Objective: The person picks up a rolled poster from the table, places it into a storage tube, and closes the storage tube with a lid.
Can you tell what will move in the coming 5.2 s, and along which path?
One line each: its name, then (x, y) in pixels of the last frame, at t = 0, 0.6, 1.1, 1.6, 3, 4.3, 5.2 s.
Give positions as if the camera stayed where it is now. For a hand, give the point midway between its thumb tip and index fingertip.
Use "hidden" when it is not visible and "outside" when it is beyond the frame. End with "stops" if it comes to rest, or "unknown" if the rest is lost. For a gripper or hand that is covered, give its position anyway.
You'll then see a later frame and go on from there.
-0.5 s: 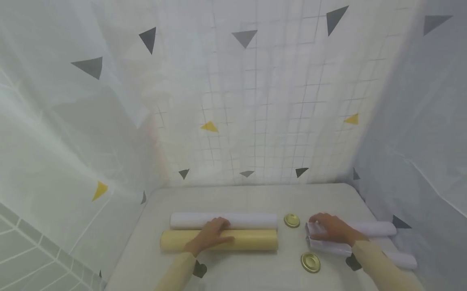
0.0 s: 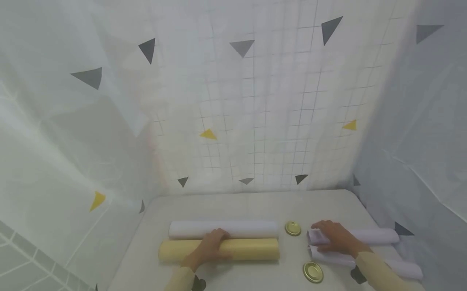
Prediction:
rolled white poster: (364, 262) (364, 262) (365, 266) (366, 267) (348, 261) (335, 253) (334, 253)
right hand: (319, 239) (322, 248) (322, 253) (321, 251) (305, 245) (289, 246) (290, 246)

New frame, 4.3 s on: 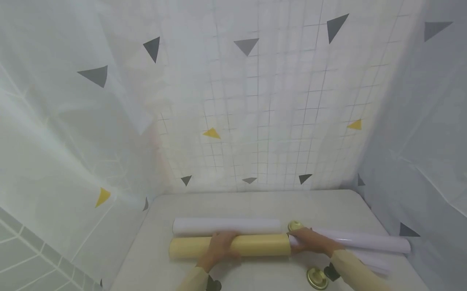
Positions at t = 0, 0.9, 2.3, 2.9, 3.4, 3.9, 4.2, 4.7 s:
rolled white poster: (339, 254) (338, 254) (334, 255) (324, 252) (316, 248) (312, 247) stops
right hand: (293, 245) (294, 246) (306, 249) (311, 252) (299, 248) (297, 247) (299, 250) (313, 250)

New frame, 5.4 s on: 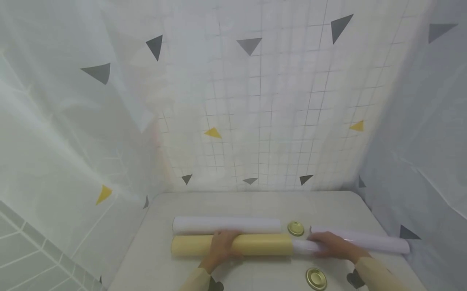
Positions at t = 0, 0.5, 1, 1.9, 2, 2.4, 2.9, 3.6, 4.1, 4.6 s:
rolled white poster: (309, 247) (304, 248) (299, 248) (307, 248) (307, 248) (304, 247) (299, 248) (297, 248) (296, 250) hidden
right hand: (315, 248) (305, 248) (299, 250) (322, 250) (320, 250) (312, 250) (304, 248) (302, 250) (301, 251) (297, 252)

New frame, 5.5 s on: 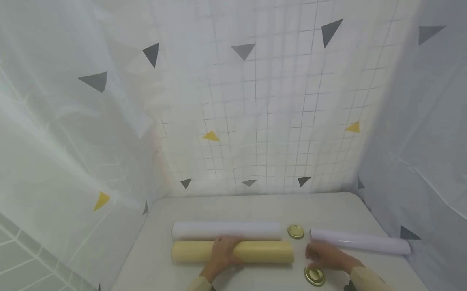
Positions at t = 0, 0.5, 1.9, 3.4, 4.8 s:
gold metal lid: (314, 275) (313, 267) (311, 257) (298, 245) (297, 245)
right hand: (314, 264) (314, 260) (312, 260) (301, 240) (295, 231)

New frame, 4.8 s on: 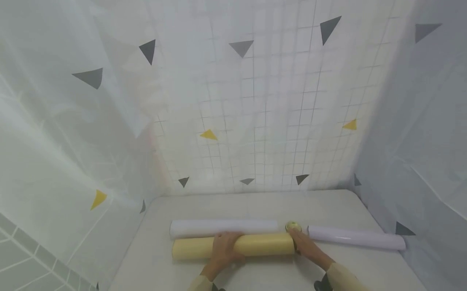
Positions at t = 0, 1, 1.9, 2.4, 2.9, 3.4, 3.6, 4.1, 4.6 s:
left hand: (249, 248) (249, 248) (250, 246) (250, 246) (251, 249) (251, 250) (251, 251) (252, 252) (253, 239)
right hand: (294, 229) (289, 235) (286, 233) (285, 230) (286, 236) (286, 236) (284, 242) (284, 249) (285, 249)

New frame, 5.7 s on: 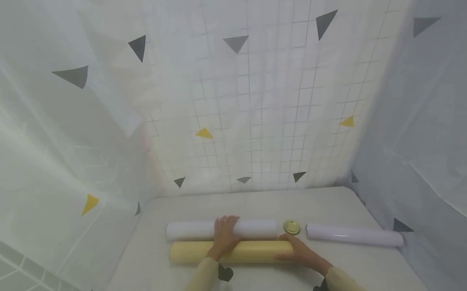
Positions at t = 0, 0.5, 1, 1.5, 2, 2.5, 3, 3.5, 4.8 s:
rolled white poster: (355, 235) (355, 235) (355, 237) (354, 237) (343, 232) (327, 231) (321, 232) (317, 233) (313, 233)
right hand: (282, 248) (309, 223) (322, 235) (324, 234) (312, 225) (298, 226) (292, 227) (287, 230) (308, 232)

